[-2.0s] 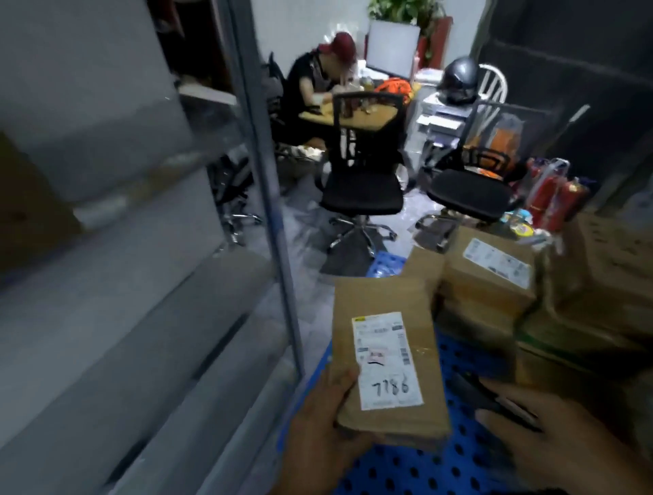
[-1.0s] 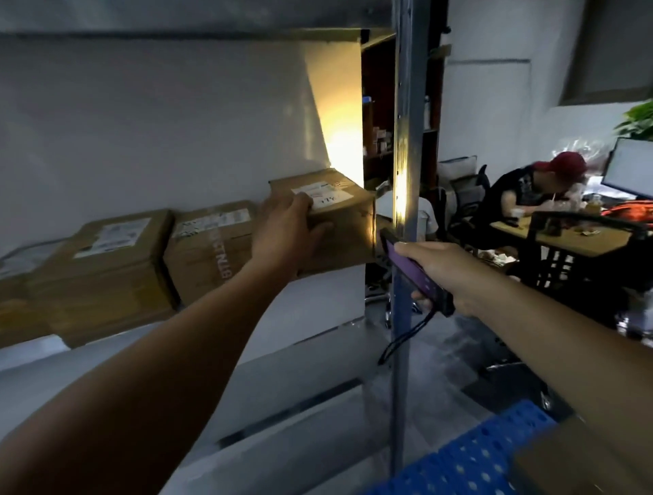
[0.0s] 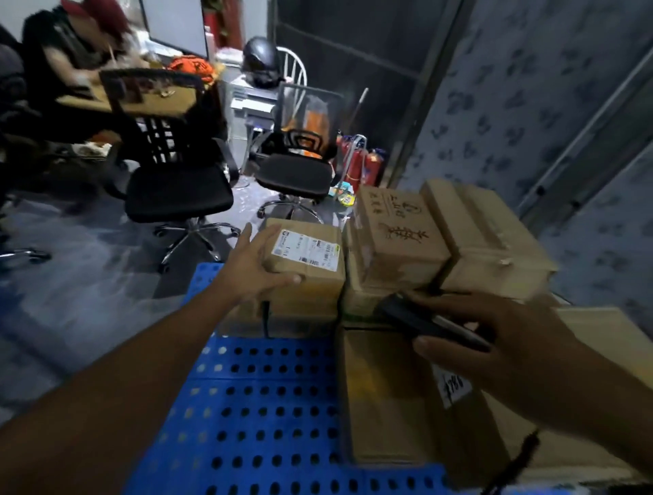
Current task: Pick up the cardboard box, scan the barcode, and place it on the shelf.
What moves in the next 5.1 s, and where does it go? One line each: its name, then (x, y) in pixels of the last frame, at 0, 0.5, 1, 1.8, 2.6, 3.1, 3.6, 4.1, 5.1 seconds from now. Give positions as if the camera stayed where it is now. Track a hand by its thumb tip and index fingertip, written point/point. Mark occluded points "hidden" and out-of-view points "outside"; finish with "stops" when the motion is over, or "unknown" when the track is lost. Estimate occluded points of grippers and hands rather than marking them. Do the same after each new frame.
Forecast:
black handheld barcode scanner: (428, 322) (406, 342) (320, 482) hidden hidden hidden hidden hidden outside
small square cardboard box with white label: (301, 265) (271, 288) outside hidden hidden hidden hidden hidden hidden
left hand: (298, 281)/(280, 229) (272, 330)/(246, 274) outside/(194, 488) unknown
right hand: (426, 346)/(409, 304) (409, 368)/(381, 317) outside/(292, 448) unknown

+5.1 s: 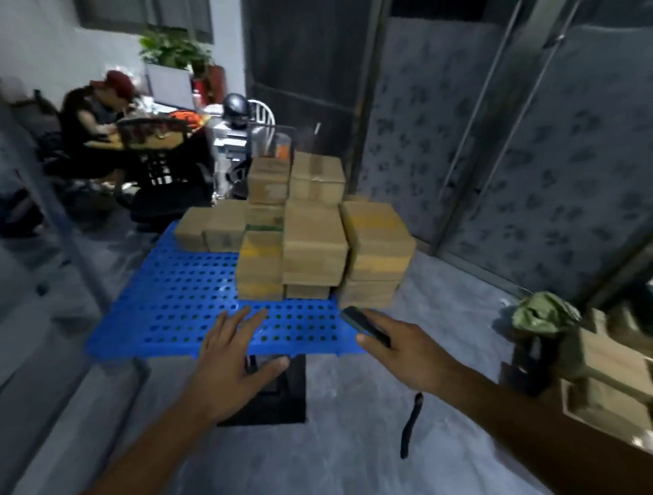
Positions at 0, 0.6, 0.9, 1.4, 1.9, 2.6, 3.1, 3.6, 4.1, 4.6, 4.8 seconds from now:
black handheld barcode scanner: (365, 326) (374, 266) (377, 273) (355, 304) (253, 292) (229, 272) (228, 255) (200, 257) (197, 252) (186, 255) (191, 252)
long cardboard box with red-cornered 7786 label: (314, 243) (322, 218) (326, 225) (300, 248) (166, 272) (155, 256) (161, 255) (135, 245) (131, 248) (126, 258) (137, 260)
left hand: (286, 362)/(264, 307) (320, 255)/(304, 226) (312, 257)/(301, 239) (283, 302)/(269, 279) (159, 313)/(144, 294) (197, 282)/(189, 260) (199, 287)/(178, 270) (133, 295)/(85, 283) (136, 288)/(129, 278) (141, 307)/(133, 283) (159, 304)/(150, 272)
right hand: (357, 335)/(356, 306) (373, 270)/(372, 255) (377, 275)/(371, 263) (353, 305)/(343, 295) (246, 295)/(248, 281) (222, 274)/(230, 262) (223, 258)/(225, 246) (193, 259)/(195, 249) (188, 253)/(198, 245) (181, 260)/(180, 247) (183, 256)/(188, 243)

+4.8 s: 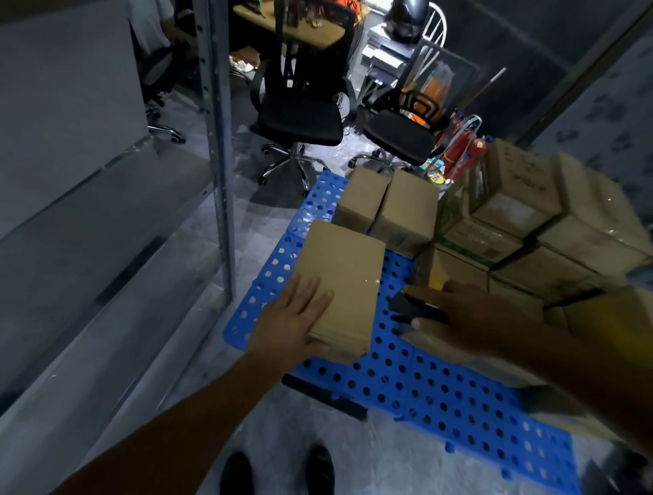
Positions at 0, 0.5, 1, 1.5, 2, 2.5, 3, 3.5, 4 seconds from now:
black handheld barcode scanner: (416, 308) (397, 279) (409, 242) (372, 282) outside hidden hidden hidden hidden
long cardboard box with red-cornered 7786 label: (339, 289) (307, 262) (308, 257) (320, 293) outside hidden hidden hidden hidden
left hand: (335, 345)/(330, 287) (310, 334)/(268, 266) (327, 319)/(305, 271) (316, 333)/(292, 302) outside unknown
right hand: (413, 321)/(406, 281) (392, 290)/(384, 252) (404, 258)/(387, 226) (371, 291)/(359, 272) outside unknown

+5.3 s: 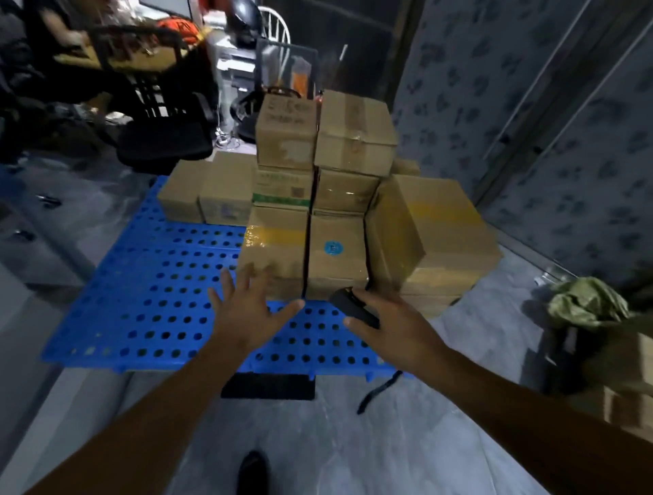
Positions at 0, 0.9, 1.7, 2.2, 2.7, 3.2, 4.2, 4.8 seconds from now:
black handheld barcode scanner: (354, 307) (330, 304) (271, 278) (243, 269) (250, 285) outside hidden hidden
flat cardboard box with yellow tape: (273, 250) (260, 289) (206, 286) (185, 294) (166, 312) outside hidden hidden
left hand: (300, 300)/(272, 265) (302, 334)/(259, 310) (198, 316)/(166, 296) (193, 342)/(166, 300) (185, 354)/(143, 325) outside unknown
right hand: (347, 317)/(353, 285) (321, 311)/(322, 292) (263, 285)/(263, 261) (243, 279)/(225, 258) (247, 295)/(243, 273) outside unknown

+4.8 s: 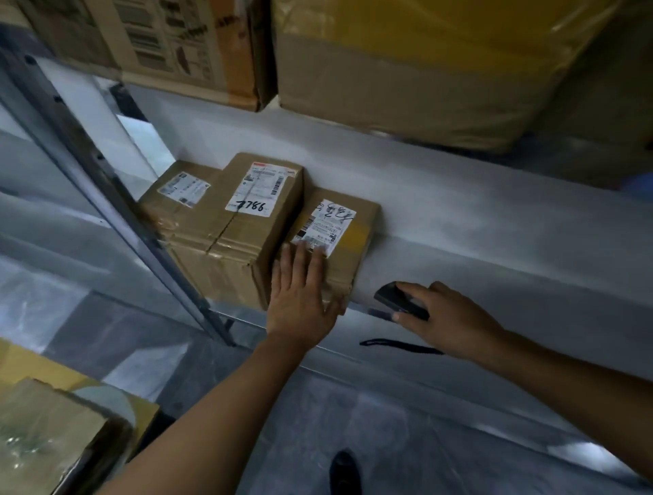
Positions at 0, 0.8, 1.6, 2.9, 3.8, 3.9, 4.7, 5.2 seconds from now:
black handheld barcode scanner: (401, 302) hidden hidden hidden hidden hidden outside (515, 386)
cardboard box with blue sticker and 512 label: hidden hidden hidden hidden hidden hidden outside (450, 384)

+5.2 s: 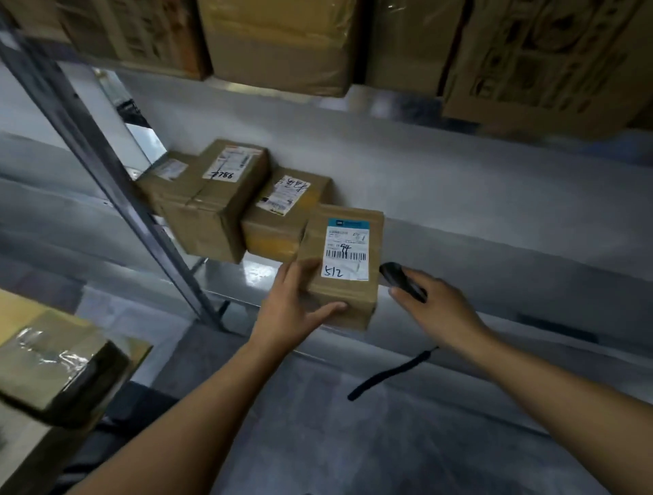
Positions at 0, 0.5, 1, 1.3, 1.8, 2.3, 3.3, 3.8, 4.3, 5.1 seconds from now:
black handheld barcode scanner: (403, 282) (380, 245) (466, 305) outside outside outside outside outside outside outside
cardboard box with blue sticker and 512 label: (341, 263) (341, 212) (345, 214) (378, 237) hidden hidden hidden hidden hidden hidden
left hand: (343, 305)/(320, 258) (353, 256)/(330, 225) (375, 259)/(355, 218) (580, 408)/(574, 332) outside outside outside outside outside outside
right hand: (390, 285)/(392, 261) (372, 246)/(374, 234) (455, 307)/(463, 290) outside outside outside outside outside outside outside

